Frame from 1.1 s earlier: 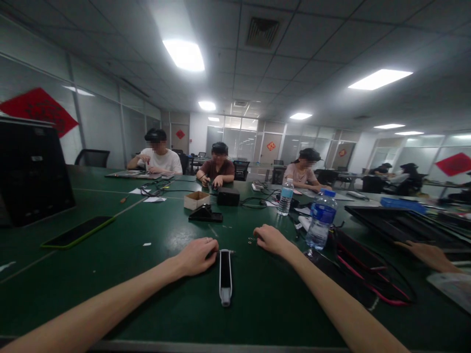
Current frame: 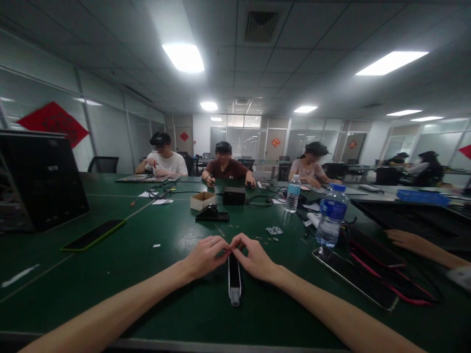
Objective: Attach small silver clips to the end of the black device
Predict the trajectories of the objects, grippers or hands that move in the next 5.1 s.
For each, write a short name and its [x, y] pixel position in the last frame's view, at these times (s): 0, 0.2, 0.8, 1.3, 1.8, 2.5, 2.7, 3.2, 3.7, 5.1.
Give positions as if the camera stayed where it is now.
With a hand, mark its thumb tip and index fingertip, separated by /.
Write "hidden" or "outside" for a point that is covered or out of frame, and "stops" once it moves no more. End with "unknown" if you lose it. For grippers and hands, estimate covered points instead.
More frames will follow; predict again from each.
right hand: [234, 249]/[232, 249] [244, 246]/[240, 245] [244, 255]/[245, 258] [244, 254]/[244, 257] [244, 255]/[245, 258] [243, 255]/[245, 258] [244, 255]/[245, 258] [244, 256]/[245, 258] [244, 256]/[245, 258] [268, 244]/[267, 245]

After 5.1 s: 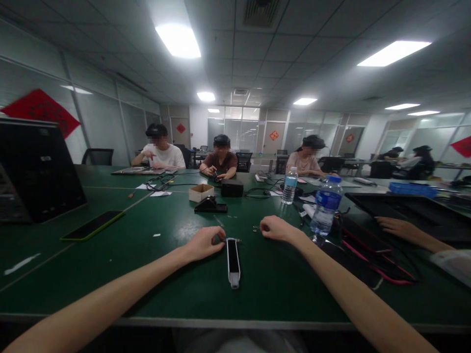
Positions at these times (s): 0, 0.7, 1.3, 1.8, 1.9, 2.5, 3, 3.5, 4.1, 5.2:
small silver clip: [259, 227] [257, 225] [247, 224] [230, 238] [229, 239] [239, 235] [241, 240] stops
left hand: [224, 245]/[225, 239] [225, 245]/[226, 239] [223, 235]/[223, 229] [229, 241]/[230, 238] [229, 241]/[230, 238] [219, 242]/[221, 239] [219, 243]/[220, 241] [221, 243]/[223, 242] [224, 242]/[223, 240] [225, 242]/[225, 241]
right hand: [264, 233]/[263, 233] [263, 232]/[260, 230] [250, 225]/[247, 226] [233, 238]/[233, 238] [233, 238]/[233, 237] [242, 236]/[241, 236] [242, 242]/[242, 243] stops

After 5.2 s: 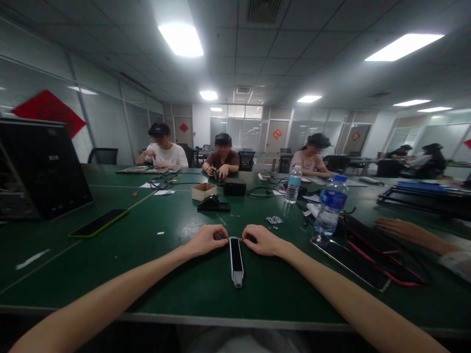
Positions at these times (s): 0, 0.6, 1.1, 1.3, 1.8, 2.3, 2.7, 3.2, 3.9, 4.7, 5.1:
small silver clip: hidden [258, 226] [258, 226] [258, 226] [258, 226] [258, 226] [258, 226] [258, 226] [261, 223] [232, 238] [238, 231]
right hand: [245, 242]/[244, 243] [273, 220]/[271, 220] [263, 227]/[262, 228] [265, 227]/[265, 229] [265, 227]/[265, 230] [267, 227]/[262, 226] [265, 228]/[265, 230] [267, 228]/[263, 228] [266, 227]/[261, 224] [232, 239]/[235, 238] [239, 233]/[239, 232]

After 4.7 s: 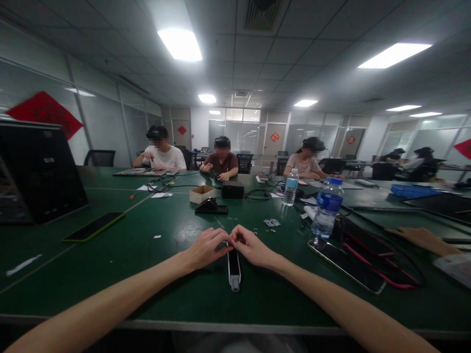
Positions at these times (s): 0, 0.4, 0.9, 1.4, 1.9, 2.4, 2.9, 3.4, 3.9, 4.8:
small silver clip: [230, 241] [236, 234] [244, 239] [241, 244] [240, 244] [240, 243] [241, 243] hidden hidden hidden
left hand: [230, 245]/[229, 242] [223, 242]/[222, 238] [219, 246]/[220, 243] [221, 246]/[220, 242] stops
right hand: [229, 242]/[233, 242] [237, 237]/[237, 235] [247, 241]/[245, 242] [244, 246]/[243, 245] [243, 246]/[242, 246] [243, 246]/[242, 245] [244, 243]/[244, 242] [261, 229]/[256, 227] [263, 234]/[263, 235] [264, 238]/[261, 231]

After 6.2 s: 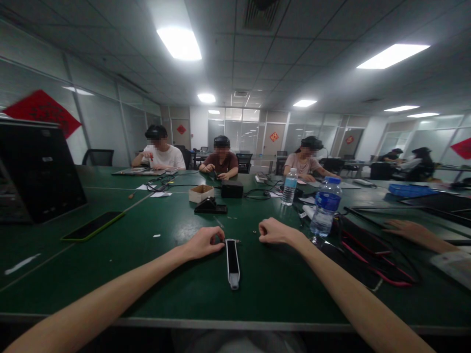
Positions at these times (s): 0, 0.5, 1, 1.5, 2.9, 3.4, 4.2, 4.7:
small silver clip: [261, 233] [251, 235] [249, 234] [248, 233] [233, 236] [243, 239] [240, 242] [231, 234]
right hand: [263, 240]/[264, 239] [255, 241]/[255, 240] [255, 240]/[251, 238] [255, 240]/[250, 239] [236, 238]/[235, 238] [247, 242]/[246, 243] [243, 245]/[242, 245] [234, 235]/[234, 238]

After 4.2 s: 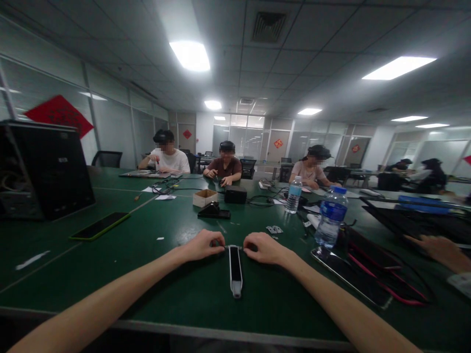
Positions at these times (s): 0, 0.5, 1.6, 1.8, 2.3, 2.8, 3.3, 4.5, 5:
small silver clip: [244, 248] [235, 239] [246, 241] [247, 243] [243, 247] [246, 247] [245, 246] [241, 241] [243, 246]
right hand: [246, 251]/[246, 252] [238, 241]/[237, 243] [248, 243]/[246, 243] [250, 246]/[246, 245] [248, 251]/[244, 251] [249, 250]/[246, 251] [249, 250]/[246, 251] [243, 244]/[241, 244] [244, 250]/[243, 250]

